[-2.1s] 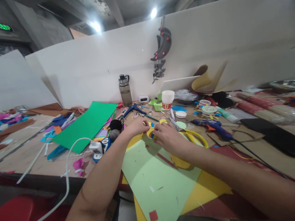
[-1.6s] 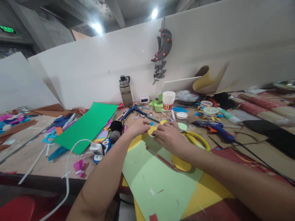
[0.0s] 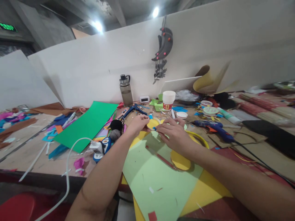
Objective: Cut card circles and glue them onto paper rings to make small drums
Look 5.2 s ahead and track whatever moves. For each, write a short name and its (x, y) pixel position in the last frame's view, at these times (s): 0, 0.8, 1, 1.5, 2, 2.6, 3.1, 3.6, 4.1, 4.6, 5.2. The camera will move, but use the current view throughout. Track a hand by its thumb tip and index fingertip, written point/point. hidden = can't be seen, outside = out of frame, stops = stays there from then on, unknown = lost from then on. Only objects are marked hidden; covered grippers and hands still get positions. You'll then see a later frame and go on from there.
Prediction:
blue hot glue gun: (218, 128) (218, 128) (218, 128) (218, 128) (216, 126) (213, 117) (191, 113) (177, 118) (179, 109) (170, 109) (177, 106)
yellow card circle with blue tab: (153, 124) (153, 123) (149, 122) (149, 122) (148, 119) (148, 125) (147, 127) (147, 125) (157, 126) (161, 129) (161, 123)
pale green paper drum ring: (154, 122) (154, 122) (150, 120) (150, 122) (150, 118) (150, 124) (149, 126) (148, 124) (158, 126) (162, 130) (161, 125)
small blue paper piece: (154, 129) (157, 137) (157, 139) (159, 144) stops
left hand: (150, 121)/(151, 120) (151, 121)/(151, 121) (147, 119)/(147, 118) (150, 120)/(147, 118) (151, 117)/(147, 115) (150, 121)/(147, 118) (150, 122)/(148, 121) (148, 120)/(146, 119) (158, 121)/(158, 117) (165, 123)/(158, 119) (158, 114)/(164, 119)
right hand: (160, 131)/(156, 132) (161, 129)/(158, 131) (161, 136)/(159, 141) (174, 132)/(170, 132) (211, 129)/(222, 127) (213, 125)/(217, 124) (190, 123)/(191, 119) (177, 131)/(178, 125) (168, 117)/(175, 113) (161, 118)/(167, 111) (165, 114)/(171, 108)

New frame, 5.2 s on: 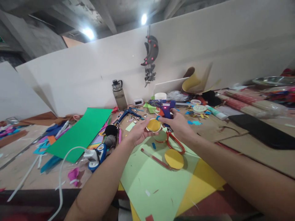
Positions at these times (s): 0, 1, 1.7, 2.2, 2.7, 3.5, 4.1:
blue hot glue gun: (166, 108) (166, 113) (162, 115) (160, 116) stops
yellow card circle with blue tab: (153, 125) (160, 135) stops
pale green paper drum ring: (154, 127) (135, 118) (141, 117) stops
left hand: (150, 117)/(157, 121) (130, 112)/(137, 111) (134, 112)/(141, 109) (134, 112)/(141, 109) (134, 112)/(142, 109) (134, 112)/(141, 110) (134, 112)/(142, 112)
right hand: (157, 117)/(162, 110) (161, 118)/(163, 118) (161, 122)/(160, 119) (161, 122)/(161, 121) (161, 122)/(161, 121) (161, 121)/(161, 119) (161, 122)/(162, 123)

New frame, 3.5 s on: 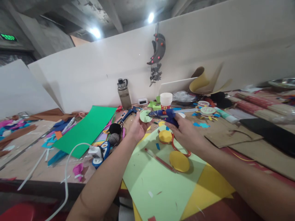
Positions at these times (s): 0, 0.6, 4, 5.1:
blue hot glue gun: (168, 115) (167, 116) (248, 139) (248, 139)
yellow card circle with blue tab: (165, 136) (165, 136) (165, 136) (164, 123)
left hand: (138, 111)/(145, 109) (139, 111)/(147, 111) (136, 112)/(145, 110) (141, 114)/(151, 115)

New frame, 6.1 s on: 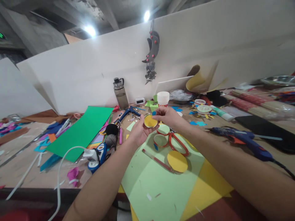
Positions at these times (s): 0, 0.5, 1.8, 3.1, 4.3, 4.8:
left hand: (143, 114)/(152, 116) (144, 114)/(152, 116) (159, 121)/(156, 120) (154, 121)/(151, 120) (154, 120)/(151, 122) (146, 116)/(145, 116)
right hand: (151, 117)/(154, 116) (152, 118)/(157, 117) (154, 119)/(156, 120) (155, 123)/(154, 122) (153, 123)/(154, 122) (159, 116)/(158, 118)

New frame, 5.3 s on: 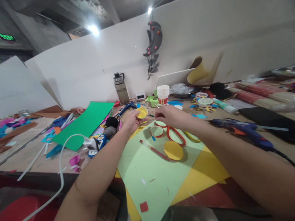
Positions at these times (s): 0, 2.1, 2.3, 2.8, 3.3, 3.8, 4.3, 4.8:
blue hot glue gun: (245, 128) (168, 109) (166, 113) stops
right hand: (158, 118)/(157, 122) (164, 118)/(162, 115) (162, 120)/(162, 118) (163, 122)/(165, 124) (163, 122)/(165, 123) (164, 122)/(165, 123) (163, 123)/(164, 123) (163, 123)/(162, 122)

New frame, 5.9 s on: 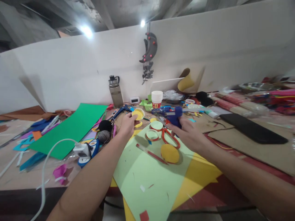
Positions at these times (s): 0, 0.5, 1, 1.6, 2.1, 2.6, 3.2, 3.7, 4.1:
blue hot glue gun: (174, 114) hidden hidden (225, 131) stops
yellow card circle with blue tab: (137, 115) (140, 116) (140, 116) (139, 116) (139, 116) (139, 116) (145, 116) (147, 117) (147, 118)
pale green paper drum ring: (139, 114) (142, 115) (141, 115) (140, 115) (140, 115) (140, 115) (145, 116) (148, 116) (148, 116)
small blue paper piece: (150, 142) (150, 142) (150, 142) (150, 142) (151, 142) (152, 132) (154, 120) stops
left hand: (141, 114)/(139, 114) (144, 115)/(141, 116) (142, 115)/(139, 115) (141, 115)/(139, 115) (141, 116)/(140, 115) (140, 116)/(138, 116) (146, 116)/(143, 115) (149, 117)/(146, 116) (149, 117)/(146, 116)

